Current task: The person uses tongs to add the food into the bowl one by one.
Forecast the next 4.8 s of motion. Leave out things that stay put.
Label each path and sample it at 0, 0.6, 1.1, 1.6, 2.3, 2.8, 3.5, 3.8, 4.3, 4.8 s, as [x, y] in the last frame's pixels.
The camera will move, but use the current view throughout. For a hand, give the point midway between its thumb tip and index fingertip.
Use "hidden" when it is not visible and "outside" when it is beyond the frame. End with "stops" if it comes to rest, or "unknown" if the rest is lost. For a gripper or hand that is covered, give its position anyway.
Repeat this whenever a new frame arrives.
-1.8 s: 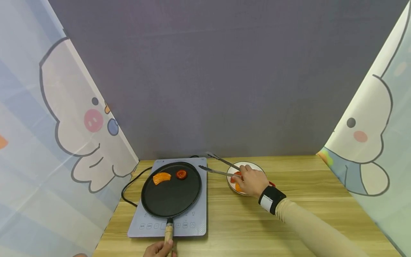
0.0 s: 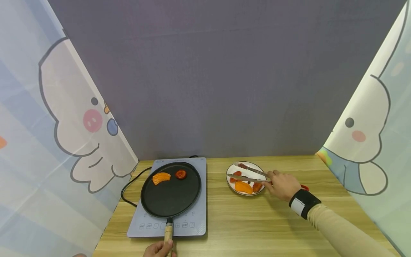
metal tongs with red handle: [262, 178] [263, 177] [261, 175] [262, 175] [264, 173] [265, 172] [265, 164] [266, 166] [269, 168] [270, 168]
red-brown chicken wing: [235, 176] [235, 176] [235, 176] [238, 173] [237, 174] [239, 171] stops
right hand: [268, 183] [269, 183] [268, 182] [268, 182] [272, 179] [274, 179] [274, 168] [274, 170] [277, 173] [280, 175]

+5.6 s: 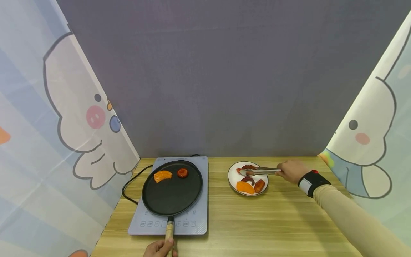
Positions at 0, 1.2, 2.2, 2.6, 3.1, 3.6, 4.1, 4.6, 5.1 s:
metal tongs with red handle: [274, 171] [271, 170] [270, 161] [264, 160] [256, 160] [246, 161] [238, 164] [229, 166] [219, 171]
red-brown chicken wing: [243, 171] [242, 168] [240, 157] [234, 157] [225, 157] [216, 159] [207, 163] [197, 167] [186, 172]
right hand: [282, 177] [281, 177] [282, 168] [274, 168] [264, 167] [255, 168] [246, 170] [237, 172] [227, 178]

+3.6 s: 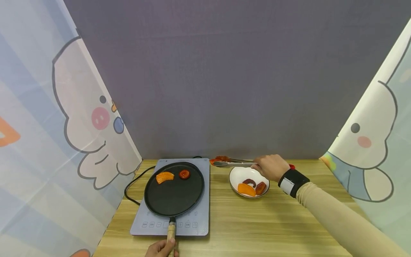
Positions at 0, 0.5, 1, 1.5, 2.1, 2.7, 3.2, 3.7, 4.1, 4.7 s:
metal tongs with red handle: [248, 163] [239, 165] [230, 168] [220, 173] [208, 178] [198, 182] [194, 183] [191, 184] stops
red-brown chicken wing: [218, 161] [208, 165] [199, 168] [188, 173] [177, 180] [167, 186] [165, 187] [163, 187] stops
right hand: [256, 170] [247, 172] [238, 174] [229, 179] [216, 184] [206, 189] [202, 190] [198, 190] [195, 192] [194, 193]

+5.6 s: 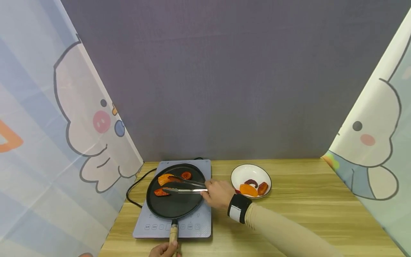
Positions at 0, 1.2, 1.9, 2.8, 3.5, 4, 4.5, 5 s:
metal tongs with red handle: [196, 188] [225, 180] [244, 179] [266, 180] [280, 185] stops
right hand: [204, 194] [235, 191] [255, 192] [278, 193] [290, 196] stops

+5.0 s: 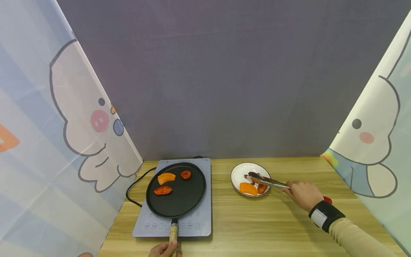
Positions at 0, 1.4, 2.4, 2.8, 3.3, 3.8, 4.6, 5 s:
metal tongs with red handle: [280, 185] [279, 182] [270, 171] [261, 170] [249, 170] [236, 171] [224, 174] [219, 178]
dark purple octopus tentacle: [250, 178] [250, 176] [240, 167] [232, 168] [220, 170] [208, 171] [196, 176] [192, 181]
right hand: [290, 194] [291, 193] [282, 180] [272, 179] [258, 177] [246, 178] [232, 181] [227, 184]

